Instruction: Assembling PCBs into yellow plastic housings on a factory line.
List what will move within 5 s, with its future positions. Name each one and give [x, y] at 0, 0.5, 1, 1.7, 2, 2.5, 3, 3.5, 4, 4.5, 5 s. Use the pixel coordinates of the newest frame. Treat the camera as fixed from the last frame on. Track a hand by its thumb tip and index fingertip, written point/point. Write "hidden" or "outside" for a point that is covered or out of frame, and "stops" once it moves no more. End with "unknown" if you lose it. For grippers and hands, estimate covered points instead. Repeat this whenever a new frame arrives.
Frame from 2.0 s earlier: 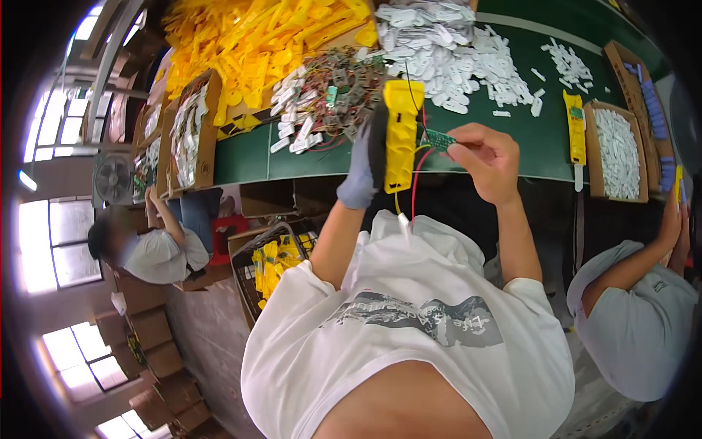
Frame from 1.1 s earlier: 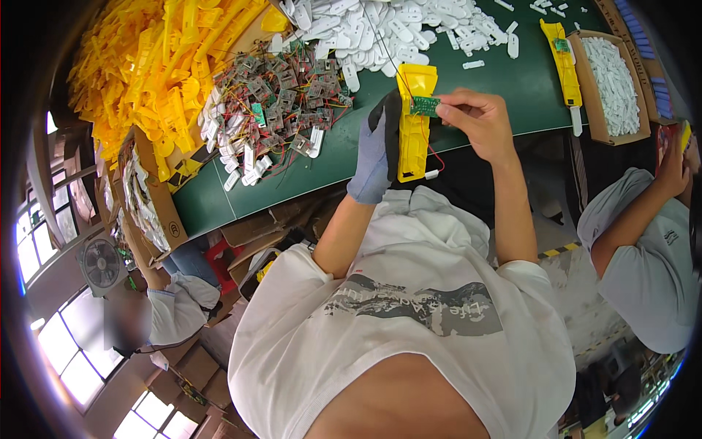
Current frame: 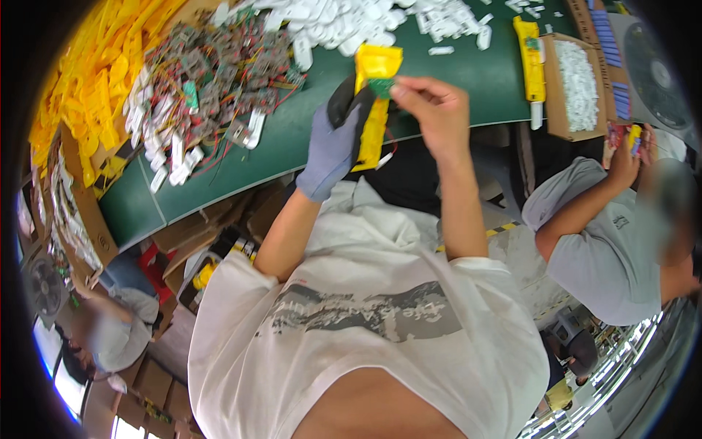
yellow plastic housing: [375, 108] [359, 112] [358, 117] [364, 119] [366, 121] [364, 121] [365, 119] [363, 118] [364, 113] [368, 113] [422, 108]
green circuit board with wires: [381, 88] [357, 96] [354, 97] [365, 98] [369, 100] [361, 98] [362, 101] [364, 100] [367, 99] [374, 99] [431, 99]
white oval plastic piece: [484, 37] [484, 37] [488, 43] [400, 105] [385, 110] [387, 107] [398, 114] [388, 94] [385, 97] [384, 98] hidden
left hand: [368, 98]/[372, 85] [351, 103]/[349, 82] [360, 88]/[346, 56] [369, 93]/[369, 85] [367, 94]/[366, 87] [367, 91]/[364, 83] [368, 95]/[369, 84] [370, 97]/[368, 87] [373, 103]/[370, 88] [368, 102]/[369, 92] [420, 136]/[401, 83]
right hand: [395, 92]/[394, 80] [381, 98]/[383, 97] [482, 39]/[491, 40] [403, 111]/[410, 101] [391, 111]/[394, 95] [391, 116]/[394, 106] [390, 115]/[391, 113] [388, 109]/[389, 82] [383, 116]/[384, 83] [383, 113]/[382, 86] [410, 137]/[445, 84]

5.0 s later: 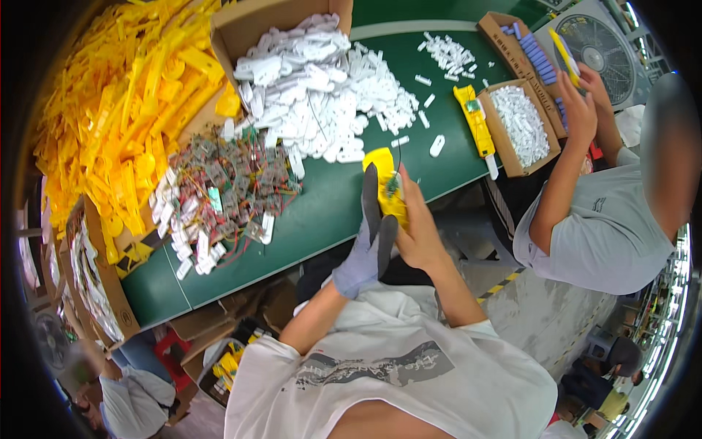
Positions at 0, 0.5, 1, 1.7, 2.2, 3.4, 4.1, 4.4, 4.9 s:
yellow plastic housing: [388, 192] [462, 114] [466, 119] stops
green circuit board with wires: [392, 184] [457, 105] [463, 106] stops
yellow plastic housing: hidden hidden hidden [215, 269] [341, 323] [261, 253] [69, 283] [93, 269] [232, 247]
green circuit board with wires: hidden hidden hidden hidden hidden [252, 188] [76, 243] [144, 238] [292, 216]
left hand: [398, 215]/[374, 176] [336, 242]/[333, 214] [236, 94]/[222, 82] [156, 261]/[166, 215] [342, 337]/[360, 304] [280, 231]/[237, 226] [76, 270]/[63, 266] [135, 272]/[99, 251] [286, 254]/[231, 226]
right hand: [390, 217]/[406, 168] [457, 122]/[472, 105] [397, 180]/[399, 170] [390, 159]/[390, 144] [314, 86]/[314, 67] [265, 156]/[265, 153] [256, 196]/[248, 181] [239, 215]/[220, 188] [306, 223]/[291, 186]

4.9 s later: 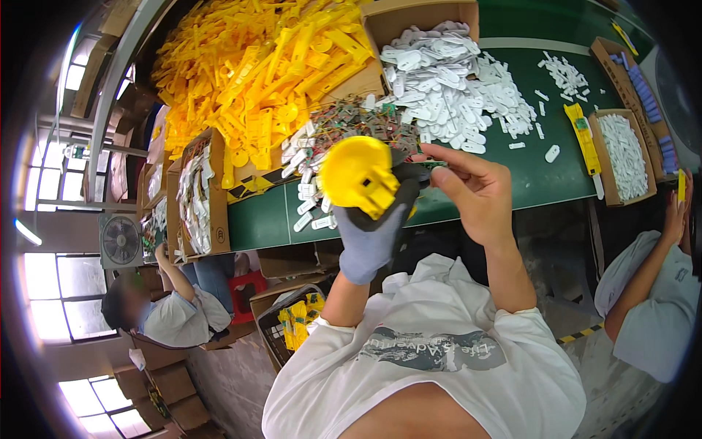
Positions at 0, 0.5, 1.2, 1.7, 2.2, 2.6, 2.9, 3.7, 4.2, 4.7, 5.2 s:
yellow plastic housing: [365, 181] [435, 186] [464, 198] [465, 199] [462, 199] [461, 200] [462, 203] [464, 198] [464, 196] stops
green circuit board with wires: [422, 170] [435, 211] [467, 190] [470, 187] [461, 186] [461, 189] [462, 189] [467, 185] [463, 183] [464, 184] [470, 186]
white oval plastic piece: [552, 154] [552, 154] [552, 154] [552, 154] [552, 154] [552, 154] [557, 152] [485, 197] [478, 184] stops
left hand: [409, 200]/[370, 165] [408, 172]/[440, 169] [454, 184]/[470, 189] [461, 189]/[472, 190] [457, 191]/[464, 191] [456, 195]/[441, 166] [459, 191]/[456, 169] [464, 188]/[467, 177] [465, 191]/[464, 175] [465, 193]/[463, 180] [469, 202]/[468, 184]
right hand: [432, 179]/[427, 147] [441, 220]/[438, 204] [480, 195]/[481, 184] [480, 191]/[483, 182] [475, 190]/[479, 196] [475, 194]/[478, 202] [557, 147]/[567, 151] [481, 193]/[489, 191] [470, 199]/[475, 177] [474, 201]/[477, 178] [479, 201]/[480, 182]

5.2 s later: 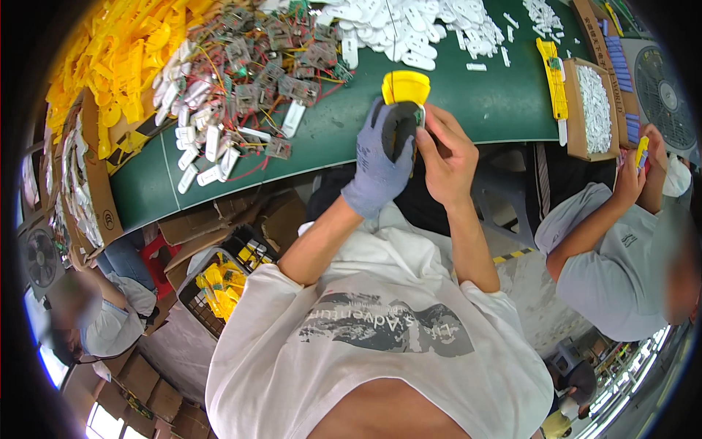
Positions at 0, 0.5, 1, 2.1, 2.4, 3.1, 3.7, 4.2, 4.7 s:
yellow plastic housing: [408, 121] [524, 97] [540, 71] [552, 81] stops
green circuit board with wires: [417, 116] [525, 93] [540, 63] [552, 67] stops
yellow plastic housing: hidden hidden hidden hidden hidden hidden [143, 99] [338, 230] [328, 130]
green circuit board with wires: hidden hidden [306, 84] [188, 47] [279, 72] [404, 134] [405, 195] [396, 266] [389, 164]
left hand: [407, 132]/[407, 109] [385, 108]/[366, 64] [321, 95]/[318, 69] [207, 55]/[180, 43] [293, 133]/[312, 114] [180, 32]/[156, 32] [123, 145]/[116, 129] [338, 235]/[343, 195] [304, 126]/[329, 113]
right hand: [420, 132]/[422, 107] [511, 111]/[542, 92] [529, 74]/[554, 67] [336, 164]/[342, 69] [360, 114]/[382, 29] [416, 133]/[413, 115] [412, 193]/[410, 174] [405, 264]/[395, 254] [395, 166]/[396, 149]

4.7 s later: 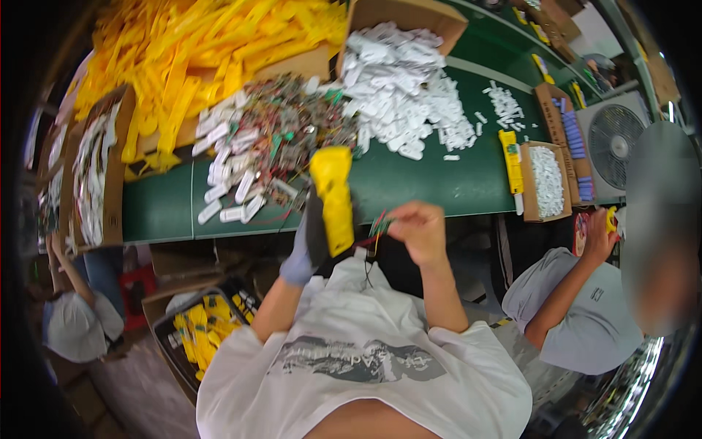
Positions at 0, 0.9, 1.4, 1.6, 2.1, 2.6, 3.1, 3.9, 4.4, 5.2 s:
yellow plastic housing: [335, 200] [375, 192] [373, 198] [377, 197] [374, 198] [374, 199] [378, 199] [385, 196] [380, 200] [400, 203]
green circuit board with wires: [383, 227] [381, 177] [374, 182] [377, 182] [373, 182] [373, 179] [376, 179] [386, 181] [384, 188] [405, 202]
white oval plastic piece: hidden hidden hidden hidden hidden [402, 165] [402, 189] [392, 179] [390, 186] hidden
left hand: [317, 194]/[336, 187] [365, 180]/[377, 175] [368, 183]/[372, 184] [371, 184]/[374, 181] [374, 185]/[372, 166] [371, 178]/[368, 171] [374, 180]/[372, 171] [382, 189]/[379, 176] [382, 194]/[379, 181] [399, 227]/[389, 196]
right hand: [387, 229]/[389, 216] [387, 179]/[390, 171] [389, 181]/[389, 187] [390, 180]/[391, 189] [407, 160]/[407, 158] [400, 170]/[400, 162] [396, 191]/[393, 184] [392, 192]/[389, 173] [392, 197]/[389, 179] [403, 230]/[430, 180]

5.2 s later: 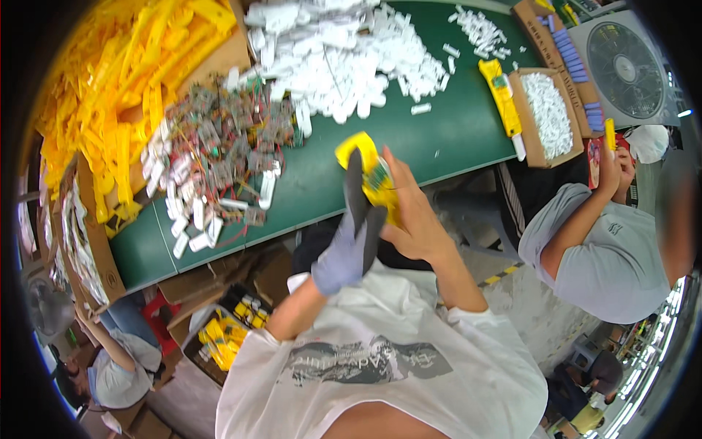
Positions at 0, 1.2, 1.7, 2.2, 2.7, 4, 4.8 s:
yellow plastic housing: [373, 178] [486, 104] stops
green circuit board with wires: [377, 176] [484, 87] stops
yellow plastic housing: hidden [142, 74] [193, 240] [256, 224] [205, 205] [353, 170] [359, 172]
green circuit board with wires: hidden hidden [303, 136] [273, 87] [338, 73] [357, 153] [361, 157]
left hand: [372, 212]/[355, 175] [124, 104]/[117, 98] [221, 263]/[211, 257] [290, 260]/[255, 241] [248, 228]/[201, 211] [336, 166]/[347, 148] [337, 174]/[345, 160]
right hand: [376, 215]/[396, 150] [414, 146]/[413, 139] [304, 147]/[304, 127] [278, 93]/[275, 80] [338, 84]/[348, 56] [362, 159]/[367, 144] [365, 164]/[370, 152]

